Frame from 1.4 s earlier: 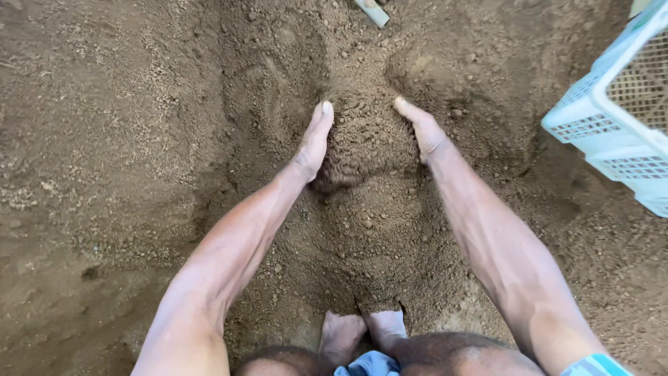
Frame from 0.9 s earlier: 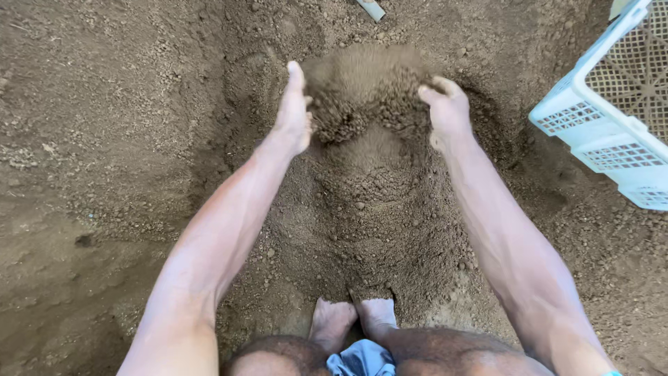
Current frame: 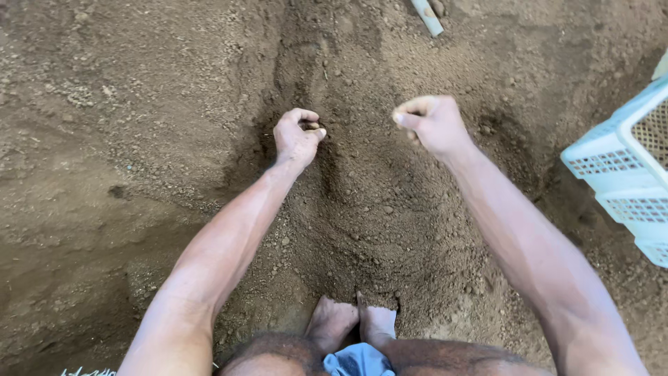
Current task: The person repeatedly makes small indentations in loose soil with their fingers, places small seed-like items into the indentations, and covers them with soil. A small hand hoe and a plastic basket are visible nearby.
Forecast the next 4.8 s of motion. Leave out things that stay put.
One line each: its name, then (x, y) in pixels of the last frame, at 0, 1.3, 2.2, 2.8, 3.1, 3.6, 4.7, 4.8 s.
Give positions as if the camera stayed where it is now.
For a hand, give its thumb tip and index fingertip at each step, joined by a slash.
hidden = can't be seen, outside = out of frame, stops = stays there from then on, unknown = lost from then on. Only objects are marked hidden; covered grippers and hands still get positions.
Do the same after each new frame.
left hand: (321, 132)/(317, 119) (311, 155)/(311, 149) (318, 158)/(318, 150) (316, 163)/(316, 156) (310, 169)/(311, 159) (344, 123)/(334, 106) (365, 84)/(359, 60) (364, 85)/(358, 62)
right hand: (396, 116)/(395, 118) (342, 48)/(340, 46) (364, 147)/(365, 151) (309, 125)/(311, 131) (284, 110)/(285, 113) (412, 15)/(410, 17) outside (514, 19)/(506, 20)

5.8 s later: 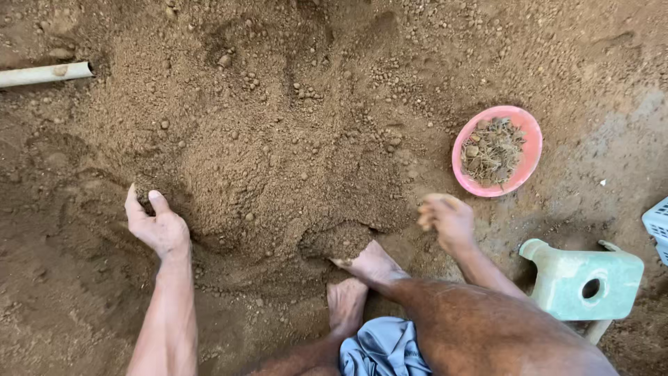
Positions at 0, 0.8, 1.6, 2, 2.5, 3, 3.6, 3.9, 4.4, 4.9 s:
left hand: (154, 194)/(137, 182) (199, 160)/(183, 134) (202, 167)/(186, 142) (203, 171)/(188, 144) (205, 173)/(190, 145) (208, 175)/(193, 147) (209, 174)/(194, 147) (208, 172)/(191, 147) (213, 156)/(188, 135) (215, 162)/(189, 141)
right hand: (430, 196)/(423, 196) (374, 145)/(372, 146) (349, 138)/(345, 139) (329, 142)/(328, 145) (330, 135)/(328, 137) (321, 136)/(316, 136) (314, 135)/(312, 135) (322, 135)/(322, 137) (464, 157)/(464, 142) (278, 172)/(283, 170)

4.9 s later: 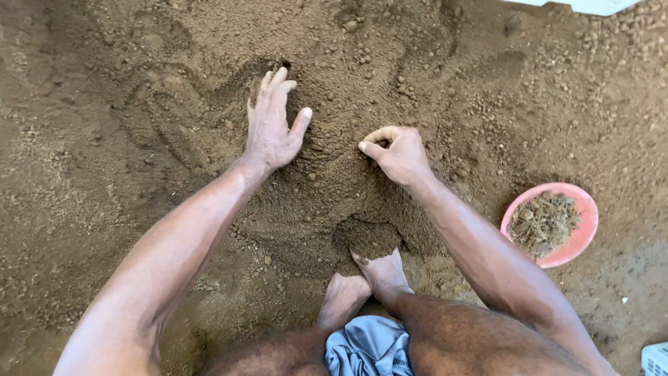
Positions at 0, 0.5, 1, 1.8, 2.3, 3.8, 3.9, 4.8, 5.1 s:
left hand: (307, 111)/(291, 82) (309, 111)/(293, 82) (309, 112)/(296, 82) (319, 114)/(302, 82) (369, 157)/(370, 138) (191, 156)/(176, 148) (227, 170)/(196, 159) (192, 55)/(190, 24) (209, 96)/(208, 73)
right hand: (361, 144)/(365, 143) (371, 87)/(371, 87) (366, 87)/(368, 91) (360, 86)/(361, 87) (567, 190)/(567, 168) (390, 111)/(395, 87) (375, 135)/(383, 118) (321, 12)/outside outside

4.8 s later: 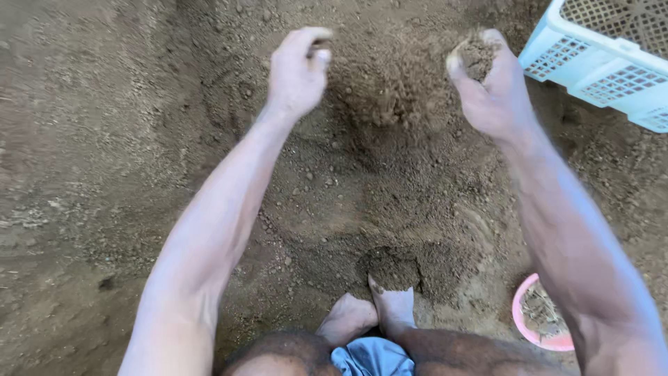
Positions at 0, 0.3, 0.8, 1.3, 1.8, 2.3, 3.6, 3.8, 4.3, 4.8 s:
left hand: (327, 58)/(335, 37) (307, 95)/(315, 78) (288, 85)/(292, 73) (302, 69)/(309, 68) (342, 91)/(338, 85) (383, 163)/(385, 163) (316, 132)/(321, 118) (324, 133)/(322, 126) (393, 185)/(418, 157) (328, 76)/(335, 64)
right hand: (454, 59)/(459, 53) (476, 59)/(474, 53) (459, 47)/(453, 62) (473, 31)/(476, 57) (522, 43)/(495, 47) (392, 179)/(394, 142) (396, 65)/(394, 62) (388, 68)/(386, 66) (459, 94)/(456, 95) (576, 274)/(574, 272)

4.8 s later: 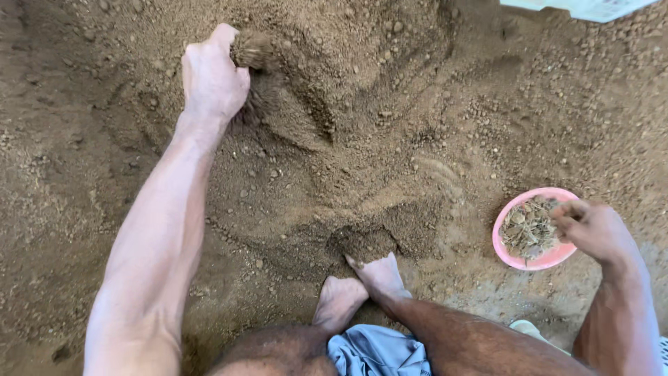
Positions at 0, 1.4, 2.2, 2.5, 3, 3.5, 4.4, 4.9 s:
left hand: (239, 64)/(243, 48) (202, 73)/(226, 70) (299, 148)/(294, 156) (244, 106)/(224, 81) (293, 246)/(270, 247) (296, 270)/(266, 260) (292, 307)/(301, 301) (311, 268)/(313, 261)
right hand: (556, 219)/(555, 216) (381, 78)/(367, 59) (349, 147)/(339, 144) (403, 103)/(387, 62) (422, 212)/(428, 186) (426, 242)/(435, 247) (419, 291)/(404, 276) (377, 242)/(392, 240)

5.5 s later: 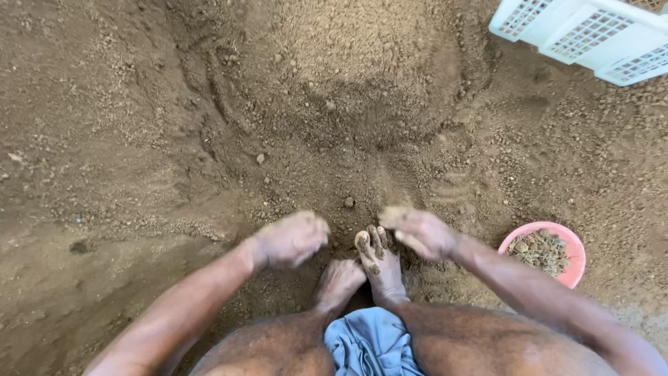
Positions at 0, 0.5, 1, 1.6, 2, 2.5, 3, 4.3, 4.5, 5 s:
left hand: (319, 243)/(327, 240) (313, 259)/(338, 248) (326, 240)/(339, 225) (329, 244)/(347, 229) (327, 235)/(343, 221) (330, 234)/(345, 220) (334, 250)/(354, 238) (344, 242)/(364, 226) (338, 207)/(345, 196) (300, 81)/(298, 47)
right hand: (398, 231)/(379, 219) (412, 280)/(395, 265) (381, 236)/(363, 222) (381, 176)/(374, 166) (444, 157)/(435, 140) (391, 175)/(384, 176) (419, 193)/(418, 188) (455, 208)/(457, 202) (516, 228)/(529, 218) (405, 257)/(391, 225)

